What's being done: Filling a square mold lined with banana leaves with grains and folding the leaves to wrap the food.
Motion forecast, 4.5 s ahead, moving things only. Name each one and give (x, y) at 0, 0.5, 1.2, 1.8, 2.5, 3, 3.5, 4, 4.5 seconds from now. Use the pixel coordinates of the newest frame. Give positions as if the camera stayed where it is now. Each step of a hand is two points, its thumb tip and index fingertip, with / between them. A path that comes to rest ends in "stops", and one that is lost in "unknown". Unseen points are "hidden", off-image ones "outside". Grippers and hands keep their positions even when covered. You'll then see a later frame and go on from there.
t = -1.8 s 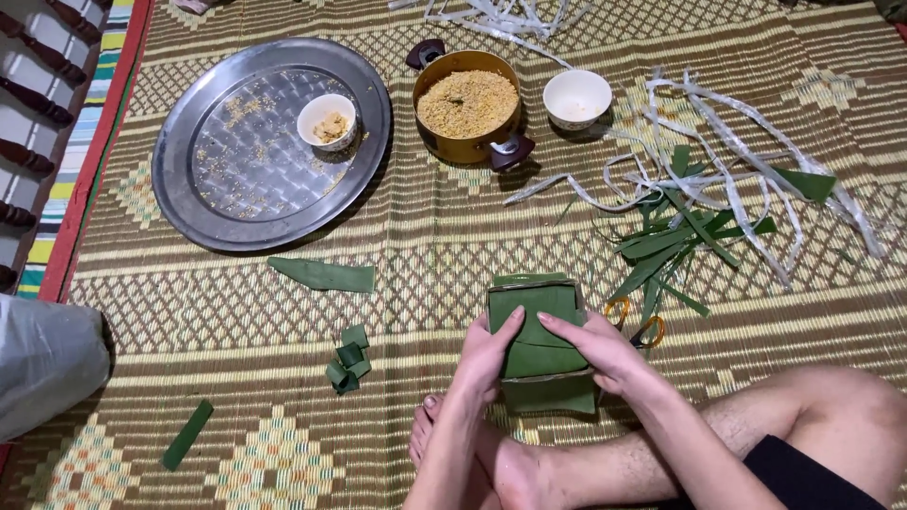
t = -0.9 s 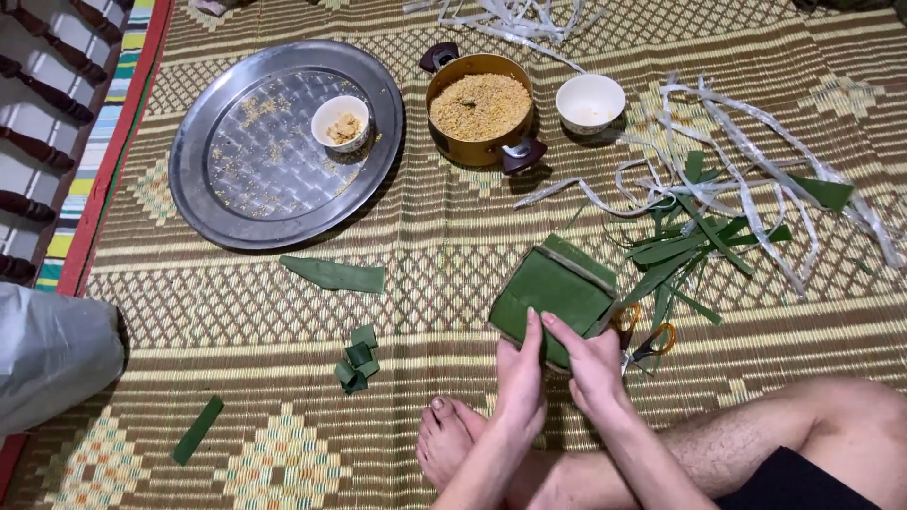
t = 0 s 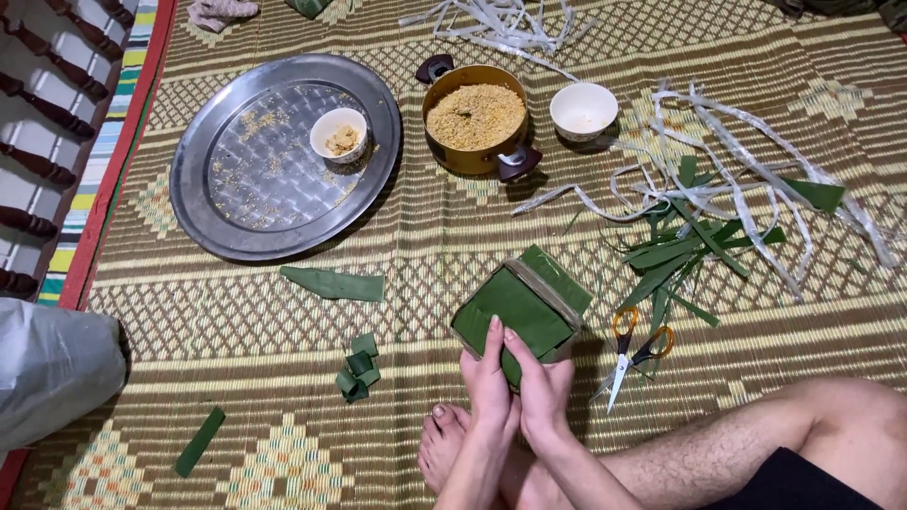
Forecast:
square mold with banana-leaf parcel: (520, 315) (515, 327) (514, 336) (522, 373) (537, 375) (530, 371) (530, 380) (539, 385) (536, 383)
left hand: (497, 328)/(501, 327) (499, 331)/(493, 327) (501, 339)/(485, 331) (504, 378)/(491, 357) (522, 378)/(527, 367) (517, 374)/(523, 368) (534, 382)/(512, 353) (490, 356)/(492, 355) (492, 352)/(506, 351)
right hand: (512, 352)/(514, 347) (530, 344)/(520, 336) (523, 362)/(522, 347) (565, 328)/(548, 341) (559, 353)/(553, 350) (557, 352)/(562, 339) (545, 371)/(543, 367) (549, 377)/(553, 374) (541, 376)/(542, 371)

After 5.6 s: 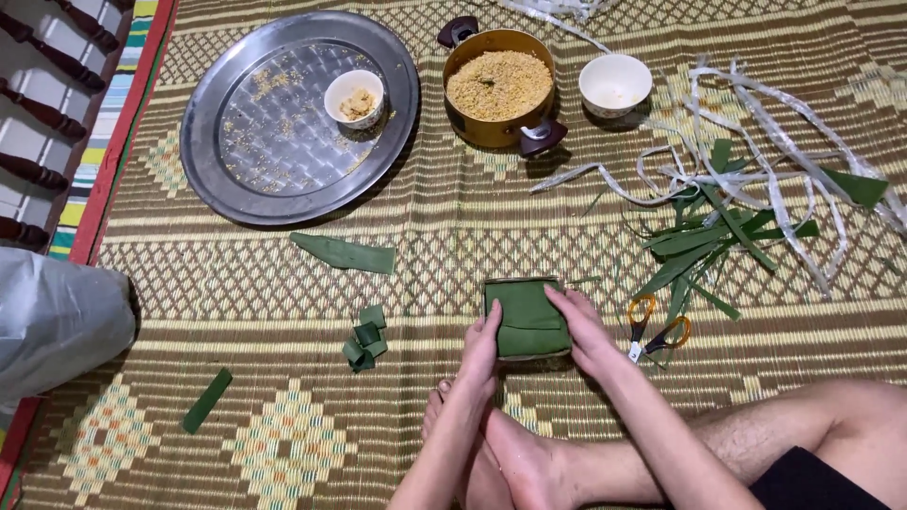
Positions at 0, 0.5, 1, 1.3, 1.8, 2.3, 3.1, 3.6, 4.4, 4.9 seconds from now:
orange-handled scissors: (646, 339) (646, 339) (646, 339) (646, 339) (646, 339) (646, 339) (638, 364) (670, 419) stops
left hand: (504, 296)/(488, 317) (520, 293)/(496, 305) (486, 284)/(495, 303) (486, 295)/(494, 301) (485, 290)/(484, 281) (543, 331)/(529, 288) (535, 373)/(521, 331) (524, 379)/(524, 338) (529, 343)/(516, 297) (523, 324)/(522, 303)
right hand: (545, 286)/(548, 289) (549, 283)/(568, 293) (549, 288)/(574, 292) (548, 287)/(570, 290) (548, 288)/(566, 287) (552, 287)/(561, 264) (662, 351)/(631, 321) (524, 375)/(537, 334) (627, 303)/(643, 275) (523, 328)/(538, 267)

